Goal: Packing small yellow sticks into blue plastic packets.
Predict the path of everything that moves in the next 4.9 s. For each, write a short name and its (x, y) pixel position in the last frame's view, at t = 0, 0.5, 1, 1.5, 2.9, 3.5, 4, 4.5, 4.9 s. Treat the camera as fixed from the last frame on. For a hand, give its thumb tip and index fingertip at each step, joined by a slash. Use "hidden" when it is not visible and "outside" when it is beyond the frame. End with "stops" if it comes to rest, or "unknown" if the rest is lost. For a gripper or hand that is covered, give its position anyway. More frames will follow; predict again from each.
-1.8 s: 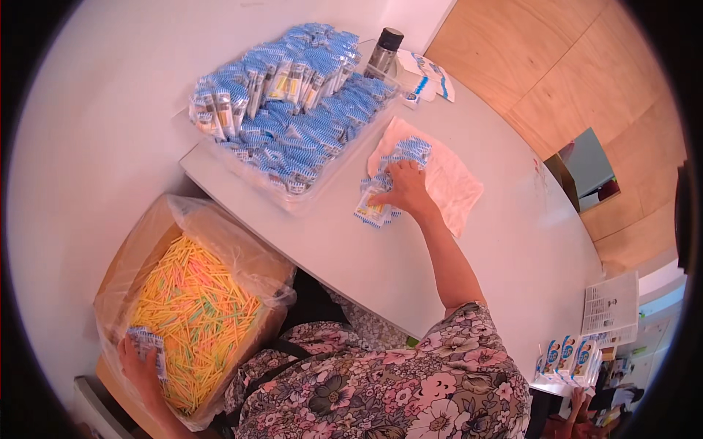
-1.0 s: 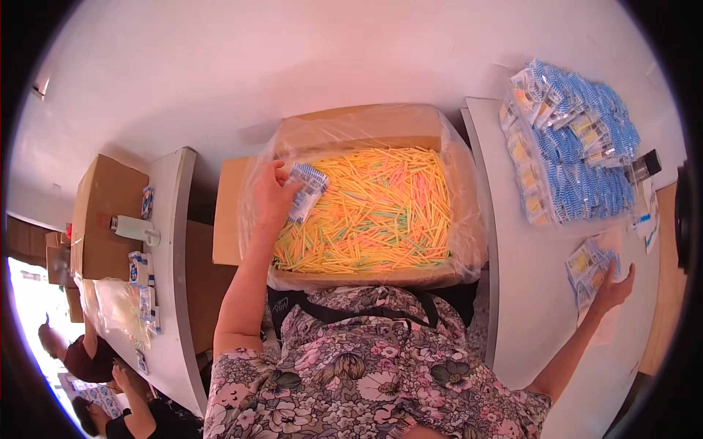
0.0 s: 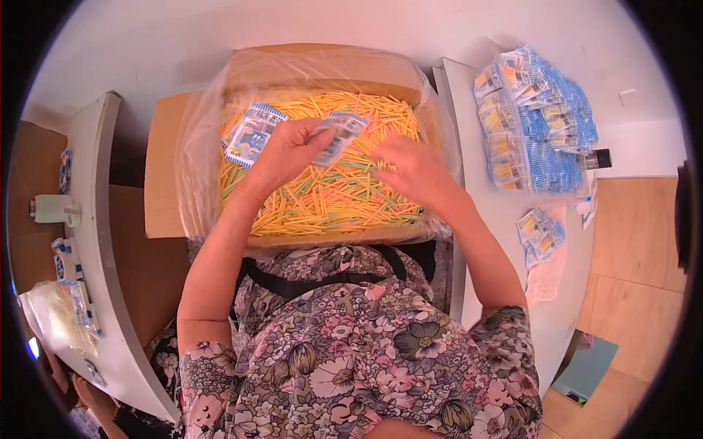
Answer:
blue striped plastic packet: (338, 136) (326, 119) (316, 112) (310, 112) (335, 180) stops
bunch of small yellow sticks: hidden hidden (372, 149) (407, 123) (472, 65) hidden hidden hidden hidden
long bent yellow stick: hidden hidden hidden hidden (402, 68) (380, 5) (331, 14) (216, 72) (212, 129)
left hand: (333, 137)/(338, 138) (322, 120)/(328, 115) (309, 115)/(315, 112) (306, 113)/(314, 110) (360, 81)/(367, 99) outside/(330, 30) (313, 16)/(306, 36) (176, 39)/(219, 46) (196, 84)/(226, 106)
right hand: (379, 171)/(382, 163) (392, 189)/(384, 179) (381, 162)/(383, 158) (413, 128)/(417, 125) (451, 72)/(446, 83) (408, 127)/(422, 102) (319, 42)/(306, 28) (231, 89)/(250, 87) (260, 117)/(271, 106)

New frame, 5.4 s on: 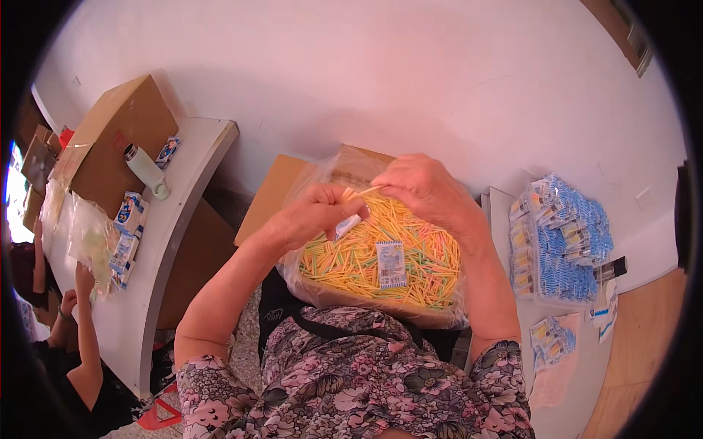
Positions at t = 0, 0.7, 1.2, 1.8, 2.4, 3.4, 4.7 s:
bunch of small yellow sticks: hidden hidden (380, 214) (393, 233) (429, 254) (421, 251) (426, 301)
long bent yellow stick: (365, 192) (341, 187) (380, 213) hidden hidden hidden hidden
left hand: (361, 200)/(363, 217) (342, 164)/(355, 178) (387, 219)/(382, 235) (407, 235)/(400, 250) (440, 254)/(431, 272) (434, 261)/(435, 261) (389, 261)/(394, 251)
right hand: (380, 194)/(379, 186) (373, 198)/(374, 197) (390, 218)/(383, 207) (439, 270)/(443, 269) (435, 272)/(438, 262) (422, 272)/(433, 231) (418, 282)/(429, 288)

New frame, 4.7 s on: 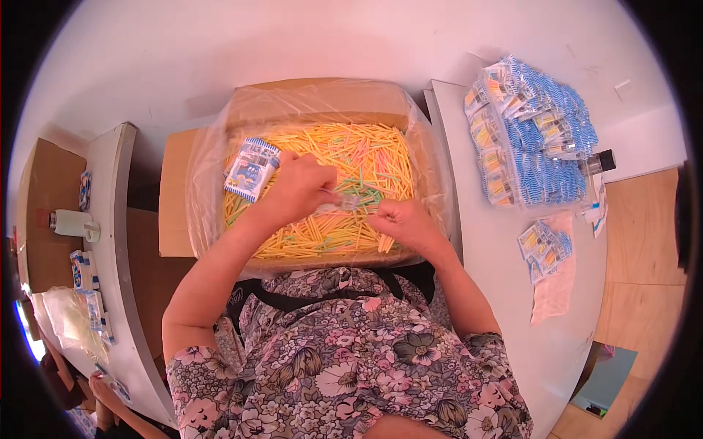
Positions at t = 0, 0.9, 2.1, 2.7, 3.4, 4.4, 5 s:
blue striped plastic packet: (338, 202) (359, 201) (458, 217) (548, 245) hidden hidden hidden
stack of filled blue packets: (545, 248) (545, 248) (545, 248) (545, 248) (547, 255) (544, 261) (536, 266)
bunch of small yellow sticks: (387, 238) (393, 198) hidden hidden hidden hidden hidden
left hand: (328, 203)/(331, 190) (357, 202)/(363, 196) (326, 190)/(337, 182) (476, 264)/(486, 255) (518, 263)/(527, 248) (519, 272)/(532, 256) (512, 278)/(525, 264)
right hand: (371, 218)/(386, 222) (382, 159)/(392, 179) (445, 221)/(453, 205) (533, 239)/(539, 233) (548, 267)/(557, 266) (541, 274)/(543, 274) (535, 280)/(535, 281)

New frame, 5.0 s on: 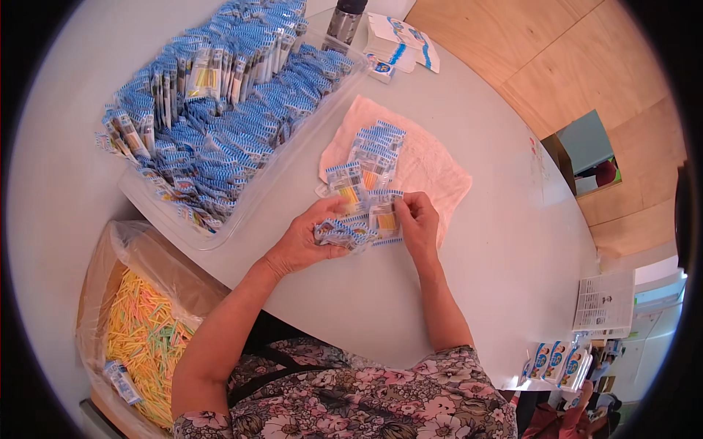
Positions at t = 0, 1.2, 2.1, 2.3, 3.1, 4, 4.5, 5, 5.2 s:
stack of filled blue packets: (362, 209) (371, 164) (368, 200) (363, 214) (346, 219) (217, 86) (213, 90) (211, 80) (211, 80)
left hand: (347, 251)/(346, 222) (369, 200)/(359, 171) (368, 227)/(357, 187) (356, 239)/(344, 194) (339, 277)/(304, 223) (180, 341)/(168, 334) (171, 348)/(163, 343) (181, 352)/(175, 345) (174, 353)/(167, 347)
right hand: (392, 205)/(394, 203) (398, 135)/(399, 132) (367, 227)/(388, 169) (359, 243)/(380, 172) (347, 235)/(349, 198) (206, 85)/(225, 51) (203, 85)/(211, 39) (233, 50)/(280, 46) (221, 62)/(284, 40)

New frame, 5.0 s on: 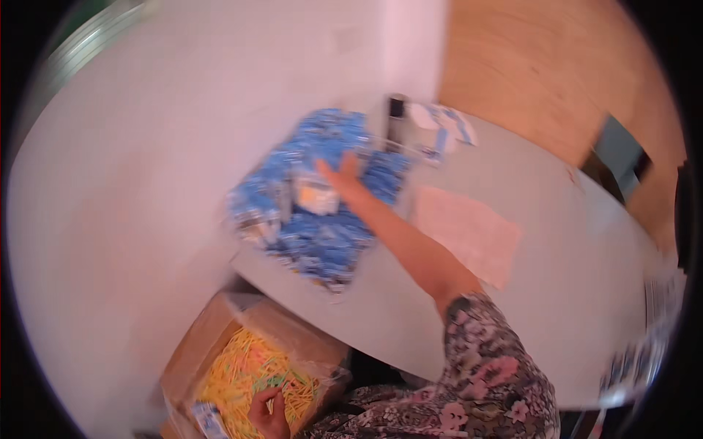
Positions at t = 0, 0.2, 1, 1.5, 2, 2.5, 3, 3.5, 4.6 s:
blue striped plastic packet: hidden hidden (206, 418) (211, 414) (212, 421) (235, 394) (192, 391) (195, 388) (199, 390)
left hand: (283, 396)/(278, 391) (279, 395)/(272, 390) (220, 428)/(210, 424) (212, 421)/(190, 419) (196, 423)/(194, 425) (230, 396)/(234, 392) (190, 398)/(194, 395) stops
right hand: (315, 161)/(345, 153) (310, 171)/(349, 149) (314, 386)/(306, 384) (305, 383)/(300, 382) (309, 386)/(302, 383) (231, 391)/(229, 383) (255, 403)/(236, 392) (248, 390)/(244, 385) (228, 369)/(229, 372)

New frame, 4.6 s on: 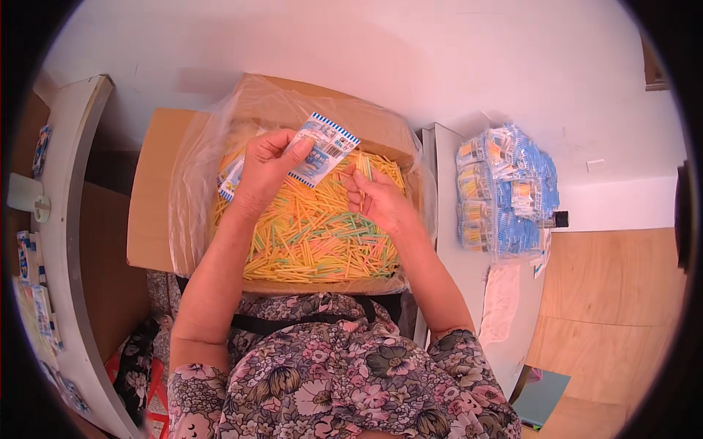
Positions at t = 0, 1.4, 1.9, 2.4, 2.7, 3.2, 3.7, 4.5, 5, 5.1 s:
blue striped plastic packet: (321, 149) (359, 244) (365, 247) (363, 240) (356, 240) (351, 239) (356, 205) (362, 209) stops
bunch of small yellow sticks: (364, 176) (363, 198) (364, 201) (369, 205) (364, 193) (383, 220) (402, 249) (384, 197) hidden hidden
left hand: (304, 143)/(311, 143) (363, 234)/(364, 229) (364, 238)/(369, 235) (360, 233)/(363, 229) (362, 230)/(363, 225) (352, 237)/(352, 238) (344, 206)/(348, 206) (353, 213)/(358, 210) (350, 198)/(354, 200) (350, 202)/(354, 203)
right hand: (355, 171)/(346, 171) (358, 206)/(369, 166) (360, 214)/(366, 172) (366, 199)/(368, 186) (356, 192)/(369, 196) (364, 249)/(373, 249) (394, 220)/(397, 233) (374, 190)/(385, 192) (391, 196)/(394, 194) (393, 193)/(397, 190)

